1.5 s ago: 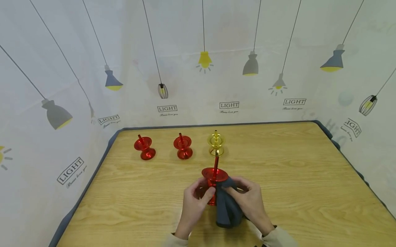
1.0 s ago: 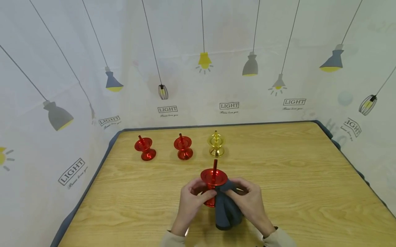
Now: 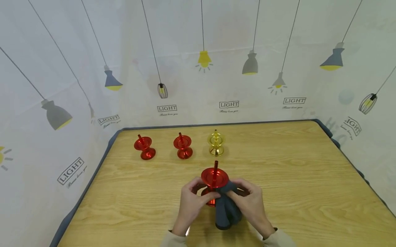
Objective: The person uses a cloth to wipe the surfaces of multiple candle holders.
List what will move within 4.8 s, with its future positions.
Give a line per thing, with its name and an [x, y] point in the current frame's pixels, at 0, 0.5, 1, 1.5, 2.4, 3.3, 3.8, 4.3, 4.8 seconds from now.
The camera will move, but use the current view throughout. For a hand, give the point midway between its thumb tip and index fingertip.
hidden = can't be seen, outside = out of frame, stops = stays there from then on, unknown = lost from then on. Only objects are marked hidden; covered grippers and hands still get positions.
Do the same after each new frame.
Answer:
red candle holder: [213, 187] [214, 188] [215, 187] [213, 190] [211, 191] [235, 155] [247, 144] stops
dark blue-gray cloth: [227, 205] [229, 206] [230, 204] [230, 206] [234, 208] [259, 197] [261, 199] [254, 198] [244, 198]
left hand: [216, 183] [215, 184] [218, 185] [214, 184] [214, 187] [234, 154] [247, 145] [242, 147] [184, 160]
right hand: [224, 182] [225, 182] [226, 181] [223, 183] [223, 184] [257, 175] [259, 177] [251, 177] [243, 176]

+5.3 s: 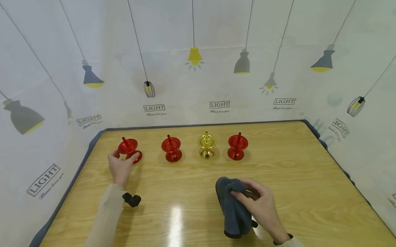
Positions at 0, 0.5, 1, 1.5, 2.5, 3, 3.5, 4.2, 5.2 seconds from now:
red candle holder: [130, 151] [130, 152] [154, 179] [202, 208] [212, 203] [210, 202] [209, 210] [211, 205] [210, 214]
dark blue-gray cloth: [234, 206] [234, 207] [224, 207] [225, 204] [231, 203] [229, 204] [228, 207] [230, 206] [231, 211]
left hand: [132, 150] [136, 150] [160, 173] [204, 202] [216, 200] [212, 195] [212, 204] [214, 199] [220, 210]
right hand: [232, 183] [231, 184] [223, 184] [224, 185] [227, 185] [227, 187] [225, 189] [226, 188] [224, 192]

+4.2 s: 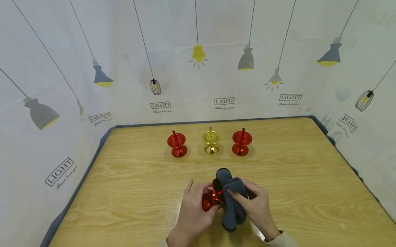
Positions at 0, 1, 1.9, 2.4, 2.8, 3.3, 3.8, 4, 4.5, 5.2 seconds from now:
red candle holder: [213, 197] [212, 205] [210, 195] [207, 195] [206, 191] [208, 192] [210, 199] stops
dark blue-gray cloth: [233, 199] [234, 204] [231, 198] [228, 196] [226, 193] [229, 195] stops
left hand: [217, 193] [222, 203] [214, 191] [212, 190] [210, 187] [213, 189] [215, 196] [218, 196] [215, 193] [218, 197]
right hand: [229, 182] [227, 185] [227, 181] [224, 178] [221, 174] [224, 176] stops

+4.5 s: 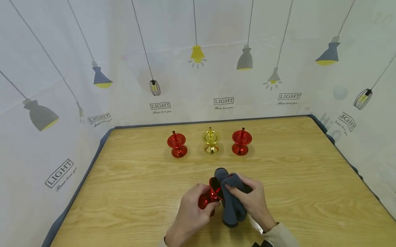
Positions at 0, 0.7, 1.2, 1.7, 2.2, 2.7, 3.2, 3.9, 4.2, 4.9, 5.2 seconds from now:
right hand: [226, 178] [224, 179] [225, 177] [225, 178] [227, 176] [224, 181] [225, 178] [228, 179] [221, 185] stops

